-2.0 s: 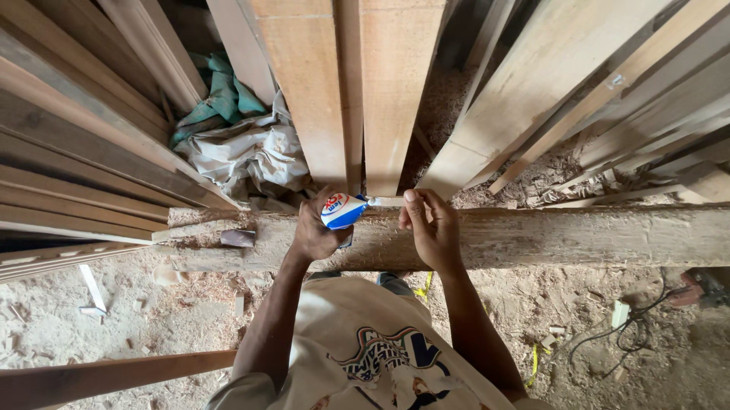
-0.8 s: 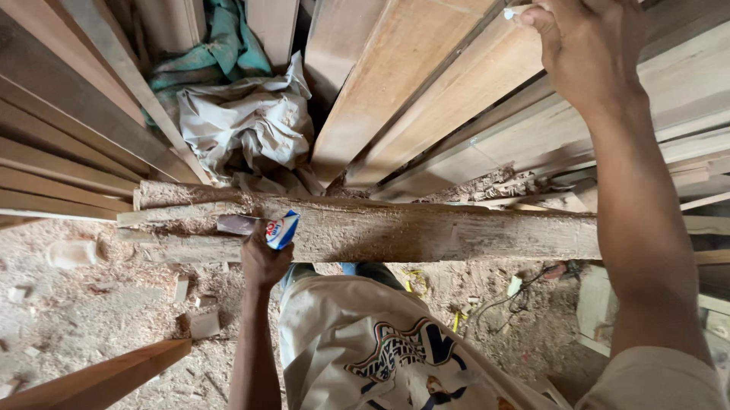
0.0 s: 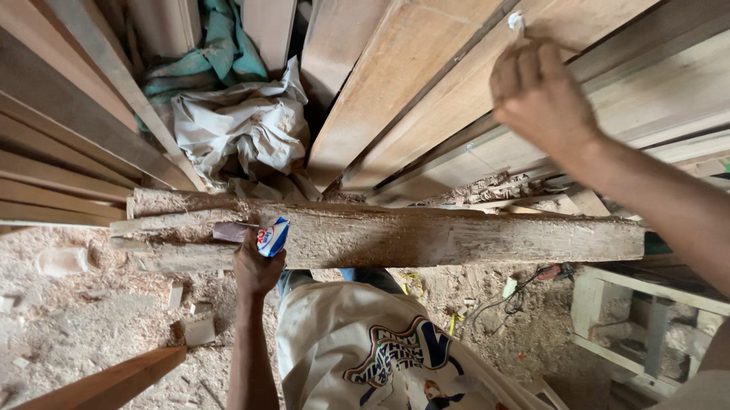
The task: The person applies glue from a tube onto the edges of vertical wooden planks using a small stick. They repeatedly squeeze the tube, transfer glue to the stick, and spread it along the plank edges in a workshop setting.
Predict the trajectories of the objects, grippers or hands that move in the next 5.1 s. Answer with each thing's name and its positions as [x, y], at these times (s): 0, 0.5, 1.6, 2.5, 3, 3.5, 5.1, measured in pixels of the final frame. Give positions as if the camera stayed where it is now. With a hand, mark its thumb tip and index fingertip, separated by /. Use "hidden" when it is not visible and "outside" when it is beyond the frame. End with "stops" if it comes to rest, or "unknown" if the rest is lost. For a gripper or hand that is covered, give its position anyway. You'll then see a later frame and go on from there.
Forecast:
blue and white glue tube: [271, 238] [268, 236] [289, 228] [444, 217] [495, 209] [495, 208] [193, 220]
small wooden glue stick: [518, 30] [515, 36] [484, 96] [490, 190] [530, 206] [526, 205] [477, 224]
left hand: [277, 246]/[267, 238] [274, 247]/[262, 232] [299, 239]/[289, 225] [432, 231]/[430, 213] [475, 224]/[477, 205] [474, 218]/[474, 203] [382, 152]/[379, 134]
right hand: [524, 59]/[524, 51] [505, 79]/[501, 67] [497, 114]/[495, 107] [505, 203]/[488, 197] [545, 210]/[530, 205] [541, 206]/[525, 202] [497, 233]/[484, 226]

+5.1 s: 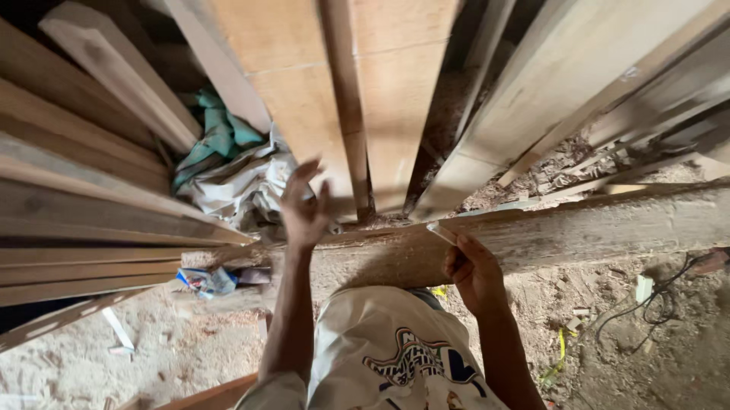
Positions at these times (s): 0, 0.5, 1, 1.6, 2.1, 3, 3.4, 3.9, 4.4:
small wooden glue stick: [441, 233] [498, 227] [474, 184] [395, 126] hidden hidden hidden hidden [510, 196]
right hand: [467, 240]/[451, 234] [520, 232]/[507, 231] [498, 185]/[484, 185] [410, 132]/[409, 125] [384, 101]/[381, 88] [401, 123]/[402, 115] [389, 111]/[391, 96] [392, 123]/[393, 119] [513, 216]/[508, 209]

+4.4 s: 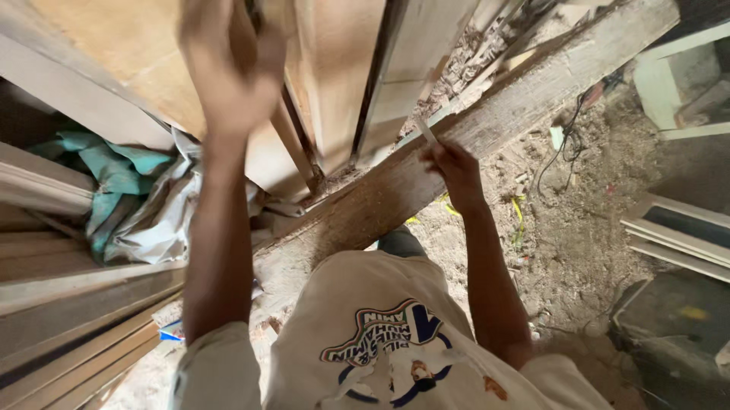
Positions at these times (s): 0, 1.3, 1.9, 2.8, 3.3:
small wooden glue stick: [428, 133] [474, 179] [613, 180] outside outside
dark purple sanding block: hidden [324, 237] [581, 180] outside outside
left hand: [251, 33]/outside [331, 231]/[323, 225] [553, 182]/[552, 174] outside/[729, 64] outside
right hand: [438, 150]/[432, 145] [476, 181]/[479, 187] [607, 186]/[601, 191] outside/[729, 128] outside

